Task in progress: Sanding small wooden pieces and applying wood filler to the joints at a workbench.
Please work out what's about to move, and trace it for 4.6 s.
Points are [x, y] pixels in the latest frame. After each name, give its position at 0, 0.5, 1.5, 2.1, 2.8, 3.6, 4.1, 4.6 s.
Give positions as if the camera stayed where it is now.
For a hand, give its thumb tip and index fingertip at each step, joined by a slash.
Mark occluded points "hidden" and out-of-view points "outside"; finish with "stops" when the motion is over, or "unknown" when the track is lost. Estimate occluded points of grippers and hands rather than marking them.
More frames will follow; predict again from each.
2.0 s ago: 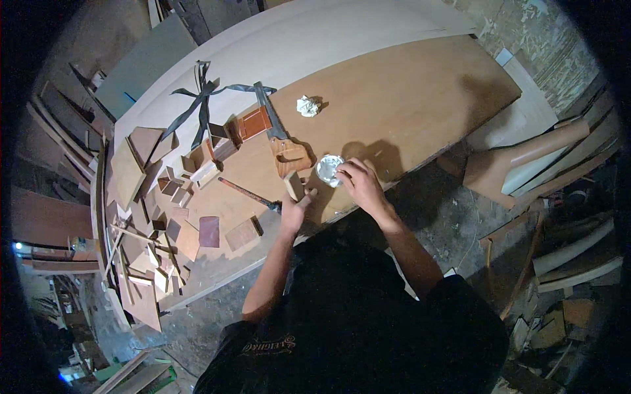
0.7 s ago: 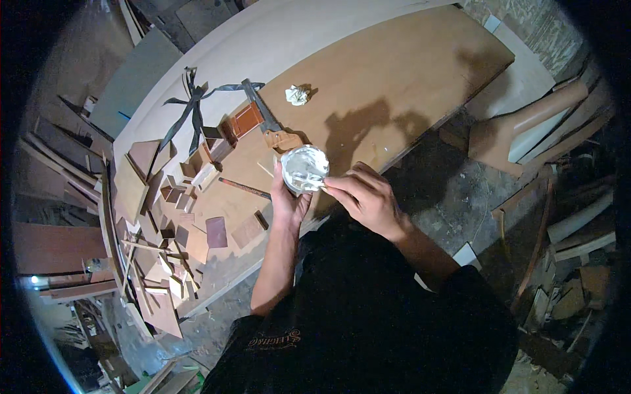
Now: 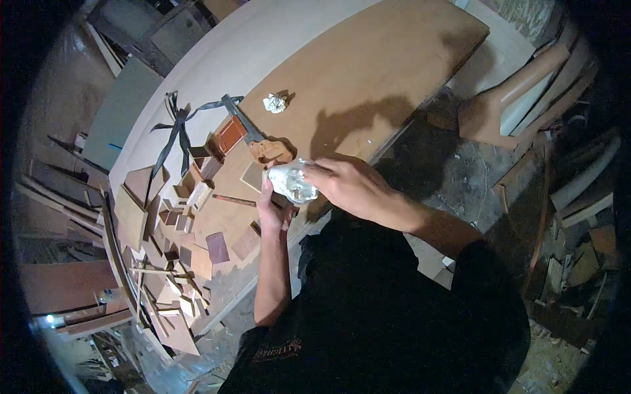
small wooden block: [252, 176] [264, 173] [279, 174] [289, 170] [300, 158] [259, 204] [243, 228] [222, 281]
plastic cup of white filler: [294, 182] [302, 182] [313, 183] [322, 173] [325, 161] [314, 159] stops
filler-coated applicator stick: hidden hidden [332, 181] [338, 156] [335, 126] [332, 128] [265, 234] [240, 307]
left hand: [264, 177]/[275, 159] [280, 174]/[289, 160] [291, 171]/[306, 165] [301, 167]/[311, 172] [311, 161]/[316, 161] [247, 198]/[260, 195] [237, 231]/[243, 221] [215, 285]/[222, 274]
right hand: [309, 182]/[306, 174] [321, 183]/[321, 180] [346, 170]/[344, 175] [361, 161]/[355, 165] [345, 135]/[337, 145] [350, 147]/[347, 146] [291, 233]/[289, 225] [257, 307]/[255, 303]

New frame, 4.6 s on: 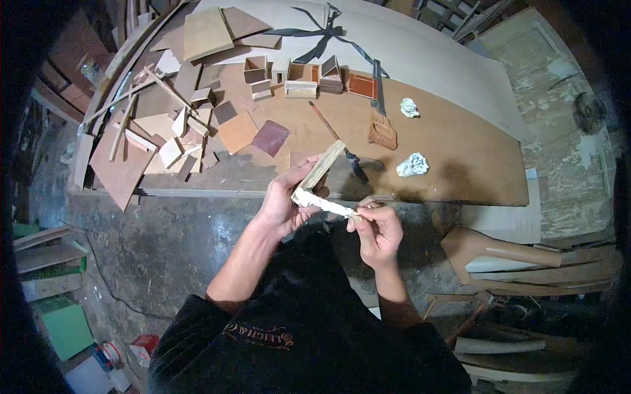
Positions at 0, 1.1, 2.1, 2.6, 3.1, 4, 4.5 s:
small wooden block: [320, 169] [275, 178] [245, 167] [256, 172] [260, 180] [276, 181] [271, 179]
filler-coated applicator stick: [329, 206] [285, 218] [268, 213] [273, 204] [275, 189] [299, 171] [284, 181]
left hand: [310, 165]/[325, 164] [261, 178]/[278, 177] [230, 169]/[236, 152] [243, 173]/[246, 155] [248, 179]/[260, 162] [263, 178]/[276, 162] [258, 178]/[262, 159]
right hand: [354, 220]/[360, 215] [308, 236]/[314, 236] [279, 245]/[285, 244] [281, 232]/[287, 234] [289, 213]/[294, 214] [312, 198]/[316, 197] [289, 211]/[295, 208]

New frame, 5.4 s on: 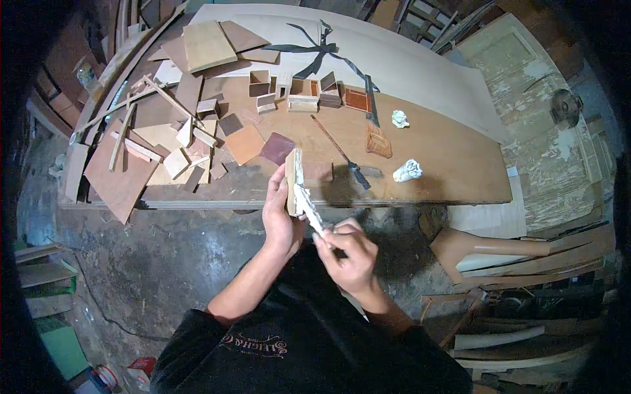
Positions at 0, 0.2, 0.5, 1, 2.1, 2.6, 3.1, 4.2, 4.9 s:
small wooden block: [294, 181] [302, 184] [303, 187] [306, 190] [309, 191] stops
filler-coated applicator stick: [311, 213] [330, 194] [327, 189] [331, 180] [331, 191] [342, 177] [337, 188] [356, 170] [352, 177]
left hand: [285, 183]/[290, 165] [291, 181]/[304, 168] [296, 182]/[309, 182] [300, 185]/[316, 176] [304, 187]/[314, 185] [303, 187]/[316, 180] [302, 187]/[315, 181] [307, 188]/[322, 176] [304, 188]/[319, 175]
right hand: [320, 235]/[329, 234] [347, 218]/[356, 216] [346, 206]/[352, 206] [346, 198]/[354, 196] [347, 213]/[353, 212] [357, 199]/[362, 196] [355, 207]/[362, 206] [371, 193]/[378, 191] [371, 197]/[375, 199]

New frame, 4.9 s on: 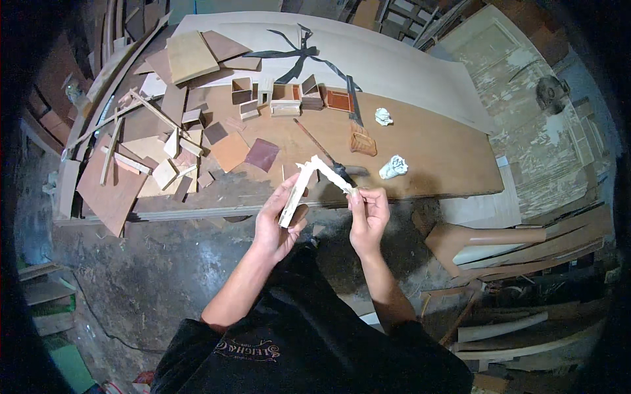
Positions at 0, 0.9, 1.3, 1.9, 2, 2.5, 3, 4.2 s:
filler-coated applicator stick: [333, 176] [314, 200] [305, 221] [340, 174] [342, 172] [343, 181] [338, 190] [318, 206]
left hand: [287, 190]/[301, 176] [285, 193]/[297, 181] [283, 193]/[295, 183] [290, 191]/[303, 180] [289, 190]/[301, 179] [293, 191]/[301, 177] [291, 191]/[303, 180] [293, 198]/[301, 197]
right hand: [354, 195]/[358, 196] [328, 221]/[336, 217] [317, 245]/[323, 239] [357, 194]/[365, 192] [365, 188]/[369, 187] [369, 186]/[371, 188] [362, 196]/[364, 197] [335, 220]/[338, 219]

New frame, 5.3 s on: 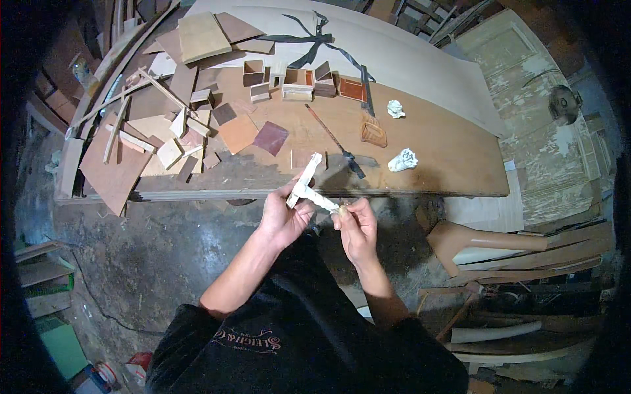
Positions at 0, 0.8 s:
filler-coated applicator stick: [320, 200] [334, 173]
right hand: [341, 212]/[345, 213] [346, 195]/[352, 192]

